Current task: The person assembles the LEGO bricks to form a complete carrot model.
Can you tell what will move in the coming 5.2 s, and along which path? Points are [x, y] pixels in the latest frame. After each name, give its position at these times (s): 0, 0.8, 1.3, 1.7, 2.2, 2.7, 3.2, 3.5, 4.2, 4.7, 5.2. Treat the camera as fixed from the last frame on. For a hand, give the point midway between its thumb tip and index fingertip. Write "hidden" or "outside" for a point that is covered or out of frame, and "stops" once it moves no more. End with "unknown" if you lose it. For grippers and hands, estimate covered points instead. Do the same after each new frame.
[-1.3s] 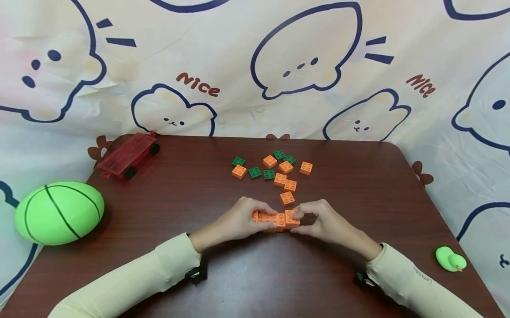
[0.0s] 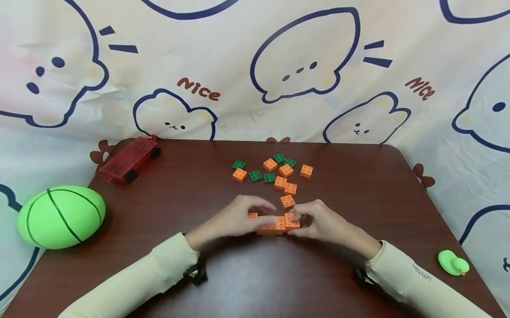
orange square brick: [240, 175] [238, 179] [247, 185] [263, 213] [263, 220] stops
left hand: [270, 213] [237, 180] [247, 188] [264, 217] stops

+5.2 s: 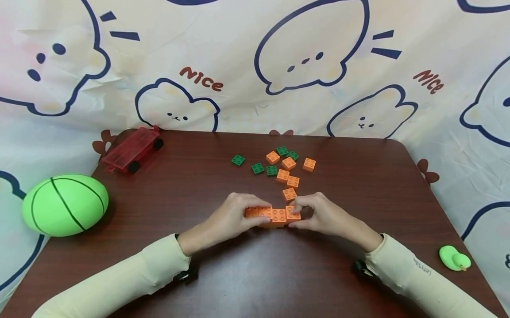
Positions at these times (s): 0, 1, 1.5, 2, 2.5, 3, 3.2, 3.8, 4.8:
orange square brick: [289, 194] [289, 194] [290, 196] [288, 189] [279, 211] stops
right hand: [288, 223] [288, 222] [287, 200] [288, 199] [279, 219] [277, 221] stops

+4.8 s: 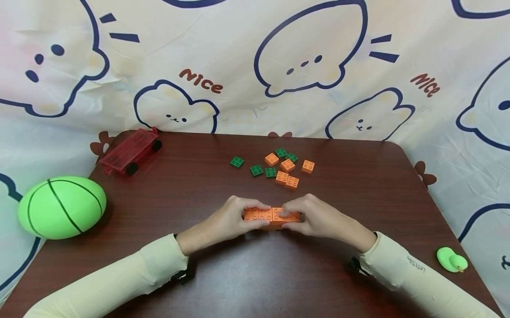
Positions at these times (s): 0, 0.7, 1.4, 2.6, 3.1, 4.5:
orange square brick: [282, 178] [282, 178] [282, 178] [275, 183] [260, 193] [259, 211]
left hand: [265, 217] [265, 217] [265, 217] [270, 187] [261, 194] [258, 215]

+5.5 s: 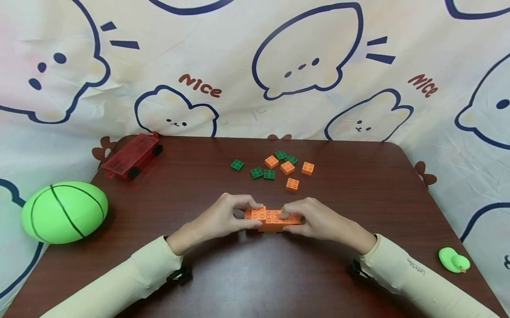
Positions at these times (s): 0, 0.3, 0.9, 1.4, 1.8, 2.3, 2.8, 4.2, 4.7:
orange square brick: [292, 185] [292, 185] [292, 185] [292, 185] [292, 185] [292, 185] [292, 185] [292, 185] [279, 205]
right hand: [277, 227] [277, 227] [277, 228] [277, 228] [276, 229] [277, 229] [277, 229] [287, 189] [278, 211]

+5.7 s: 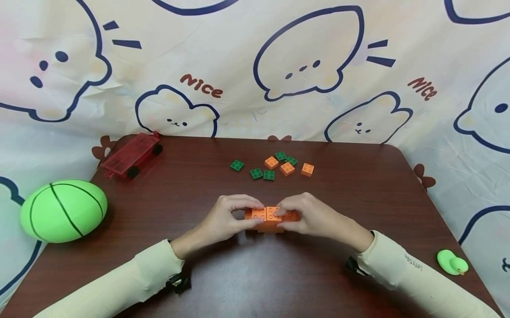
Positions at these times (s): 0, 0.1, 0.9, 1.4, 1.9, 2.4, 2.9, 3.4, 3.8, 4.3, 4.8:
orange square brick: [308, 170] [308, 170] [308, 170] [308, 170] [308, 170] [308, 170] [308, 170] [308, 170] [308, 170] [308, 170] [301, 179]
right hand: [271, 223] [272, 224] [271, 226] [274, 226] [272, 226] [271, 224] [274, 227] [276, 227] [274, 218] [305, 171] [296, 184]

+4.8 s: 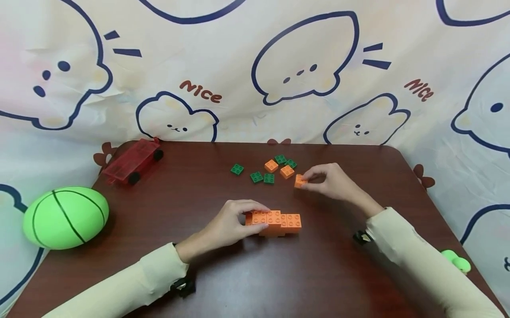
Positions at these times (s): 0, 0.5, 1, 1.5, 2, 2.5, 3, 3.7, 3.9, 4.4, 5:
orange square brick: [300, 181] [288, 215] stops
left hand: [264, 219] [265, 219] [265, 219] [265, 219] [265, 219] [265, 219] [264, 219] [264, 218] [265, 214] [267, 166] [269, 165]
right hand: [296, 186] [286, 223] [285, 228] stops

